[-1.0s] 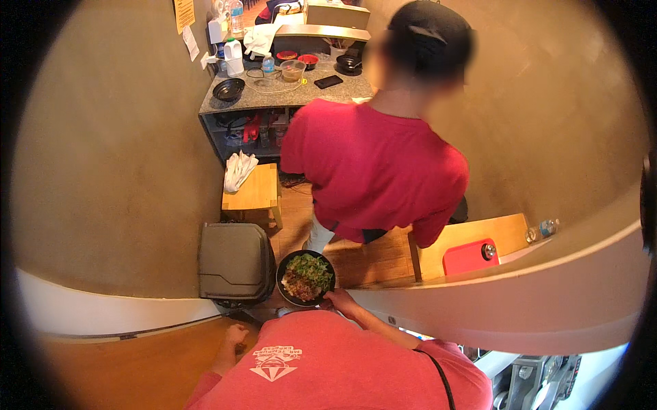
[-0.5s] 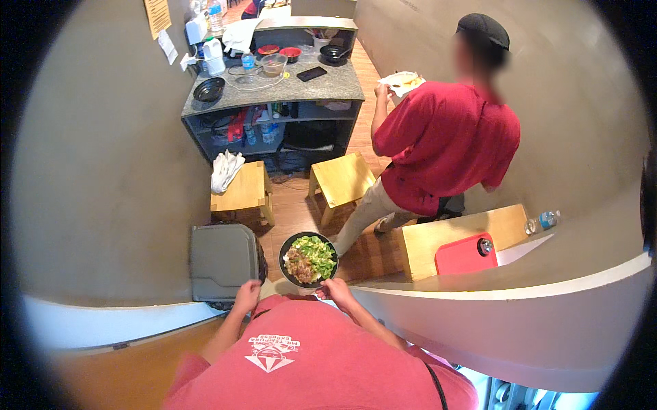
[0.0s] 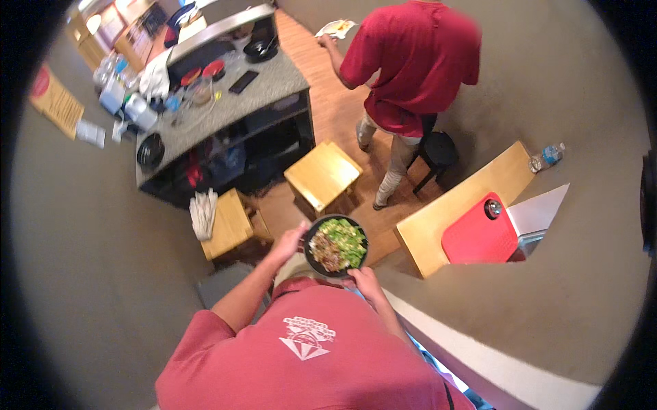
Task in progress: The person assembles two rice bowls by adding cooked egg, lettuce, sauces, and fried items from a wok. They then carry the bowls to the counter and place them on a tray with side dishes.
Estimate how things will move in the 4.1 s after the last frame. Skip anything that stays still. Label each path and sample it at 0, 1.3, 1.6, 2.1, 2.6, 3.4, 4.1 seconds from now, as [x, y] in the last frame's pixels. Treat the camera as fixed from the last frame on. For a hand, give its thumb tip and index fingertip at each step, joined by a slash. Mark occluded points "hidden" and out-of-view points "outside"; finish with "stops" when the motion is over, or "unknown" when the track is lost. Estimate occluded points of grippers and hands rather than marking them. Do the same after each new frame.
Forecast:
black bowl of rice, meat and lettuce: [336, 245] [415, 62] [401, 40] [363, 23] outside outside outside
left hand: [304, 222]/[314, 232] [395, 72]/[391, 80] [383, 52]/[370, 60] [318, 4]/[315, 6] outside outside [290, 11]/[288, 15]
right hand: [350, 269]/[345, 275] [419, 107]/[416, 112] [407, 80]/[404, 85] [374, 51]/[373, 54] [345, 17]/[344, 20] [306, 1]/[306, 2] [271, 3]/[271, 4]

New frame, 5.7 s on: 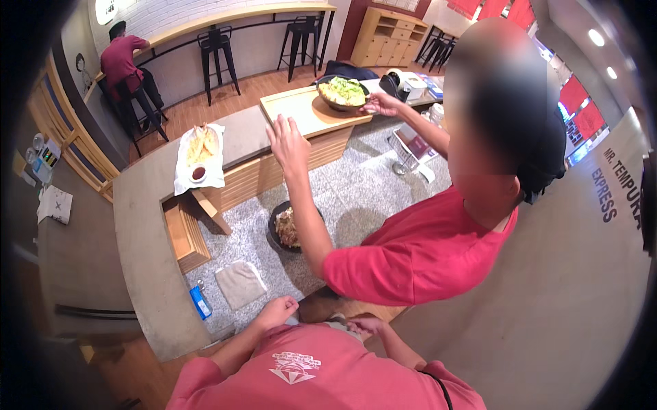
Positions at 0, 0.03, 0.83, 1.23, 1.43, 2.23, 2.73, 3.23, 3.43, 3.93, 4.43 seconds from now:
left hand: [295, 306]/[293, 306] [297, 304]/[295, 303] [318, 297]/[315, 297] [305, 277]/[302, 276] [306, 275]/[303, 275] [306, 269]/[305, 267] [310, 276]/[308, 273] [223, 251]/[223, 260] [182, 204]/[185, 210] [150, 187]/[153, 190] [124, 171]/[127, 166]
right hand: [345, 318]/[345, 326] [353, 318]/[354, 326] [378, 330]/[375, 333] [381, 324]/[377, 326] [379, 317]/[375, 319] [382, 320]/[379, 321] [383, 319]/[378, 320] [379, 320]/[375, 321] [363, 304]/[358, 304] [248, 176]/[237, 174] [226, 187]/[212, 183]

